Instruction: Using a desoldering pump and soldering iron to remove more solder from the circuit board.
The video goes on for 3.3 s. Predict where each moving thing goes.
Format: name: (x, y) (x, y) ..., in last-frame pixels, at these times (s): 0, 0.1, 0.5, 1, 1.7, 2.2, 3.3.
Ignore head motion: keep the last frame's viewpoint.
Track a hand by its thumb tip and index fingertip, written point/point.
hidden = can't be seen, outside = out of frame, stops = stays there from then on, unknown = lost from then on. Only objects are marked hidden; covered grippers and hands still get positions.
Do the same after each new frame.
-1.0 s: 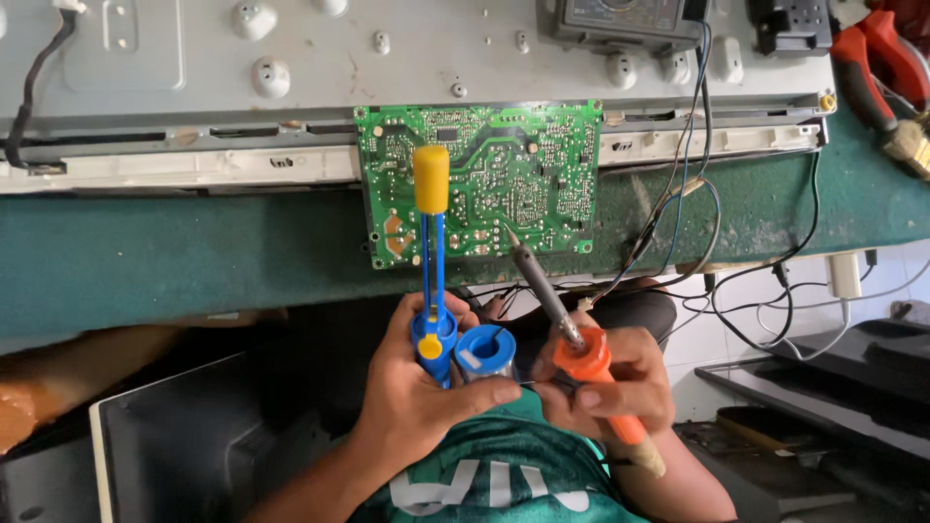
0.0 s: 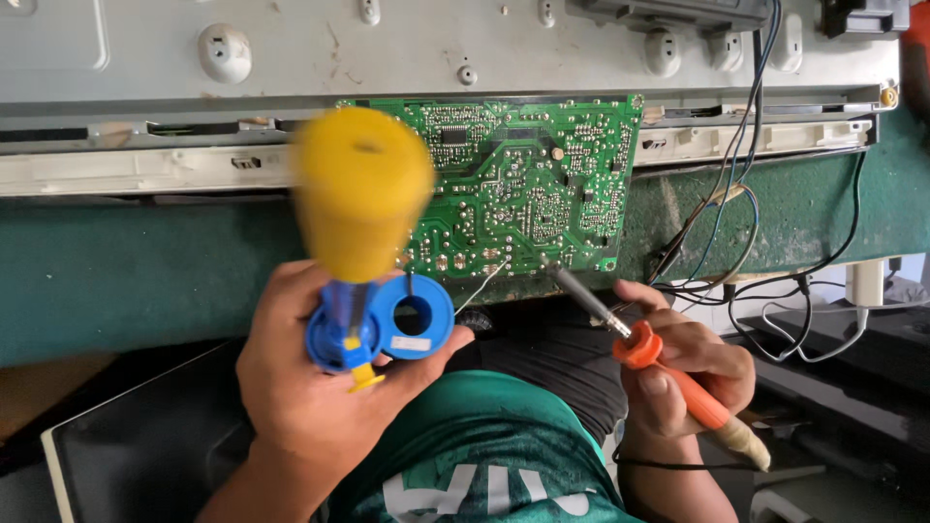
blue and yellow desoldering pump: (349, 298) (369, 294) (373, 288) (372, 287) (404, 279) (400, 278) (258, 294)
blue solder wire spool: (413, 315) (419, 314) (420, 308) (422, 310) (435, 307) (431, 306) (346, 296)
orange-handled soldering iron: (638, 346) (632, 346) (618, 345) (612, 343) stops
left hand: (462, 344)/(359, 296) (465, 346)/(357, 288) (465, 338)/(366, 284) (466, 339)/(368, 283) (478, 338)/(384, 277) (476, 335)/(379, 275) (399, 324)/(289, 279)
right hand: (657, 383)/(674, 373) (654, 379)/(663, 373) (640, 376)/(646, 373) (635, 374)/(644, 370) (629, 379)/(639, 370) stops

